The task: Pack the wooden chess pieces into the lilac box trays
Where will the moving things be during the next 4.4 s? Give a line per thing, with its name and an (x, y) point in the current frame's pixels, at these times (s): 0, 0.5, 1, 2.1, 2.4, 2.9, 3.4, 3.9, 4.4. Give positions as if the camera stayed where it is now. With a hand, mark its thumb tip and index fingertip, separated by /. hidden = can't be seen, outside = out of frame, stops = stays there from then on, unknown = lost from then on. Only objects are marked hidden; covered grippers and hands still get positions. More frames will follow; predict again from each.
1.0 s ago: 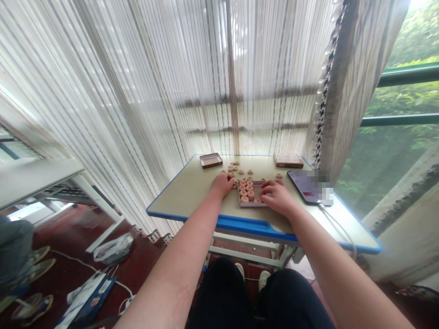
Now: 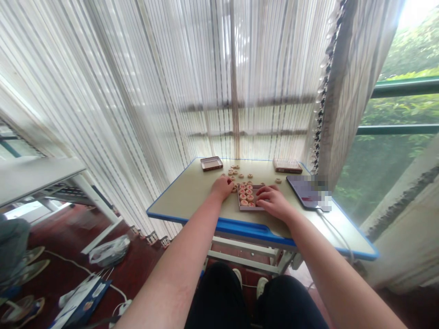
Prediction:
left hand: (232, 182)/(231, 183) (235, 184)/(234, 183) (233, 182)/(232, 184) (245, 180)/(244, 177) (250, 185)/(250, 182) (245, 179)/(247, 176) (227, 178)/(226, 171) (224, 177)/(226, 174) (224, 177)/(227, 175)
right hand: (258, 200)/(255, 204) (260, 197)/(258, 200) (260, 195)/(258, 197) (260, 191)/(256, 187) (255, 191)/(253, 186) (256, 191)/(255, 185) (253, 205)/(252, 200) stops

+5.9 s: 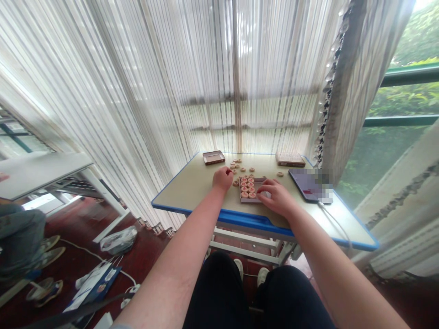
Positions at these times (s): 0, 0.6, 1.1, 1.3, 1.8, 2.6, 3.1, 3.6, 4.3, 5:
round wooden chess piece: (281, 175) (281, 175) (281, 175) (281, 175) (281, 175) (281, 175) (281, 175) hidden hidden (271, 176)
left hand: (231, 172)/(232, 173) (231, 173)/(232, 173) (236, 176)/(235, 173) (236, 177)/(234, 174) (227, 177)/(232, 174) (224, 178)/(228, 172) (224, 177)/(226, 170) (225, 176)/(227, 170) (225, 165)/(230, 162) (229, 167)/(233, 166)
right hand: (257, 193)/(257, 195) (255, 195)/(251, 195) (268, 184)/(264, 177) (270, 191)/(261, 178) (272, 195)/(259, 183) (271, 198)/(258, 190) (274, 182)/(267, 183) (266, 171)/(262, 173) (266, 170)/(266, 166) (274, 174)/(271, 171)

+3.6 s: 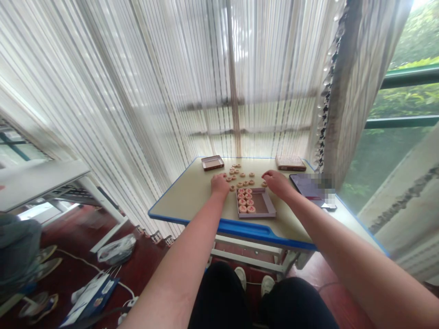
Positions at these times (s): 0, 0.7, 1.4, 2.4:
round wooden chess piece: hidden hidden (270, 182) (252, 181)
left hand: (223, 183)/(225, 176) (223, 172)/(229, 168) (227, 174)/(232, 172) (226, 169)/(227, 169)
right hand: (265, 177)/(261, 179) (266, 176)/(265, 172) (273, 180)/(271, 176) (255, 178)/(251, 178)

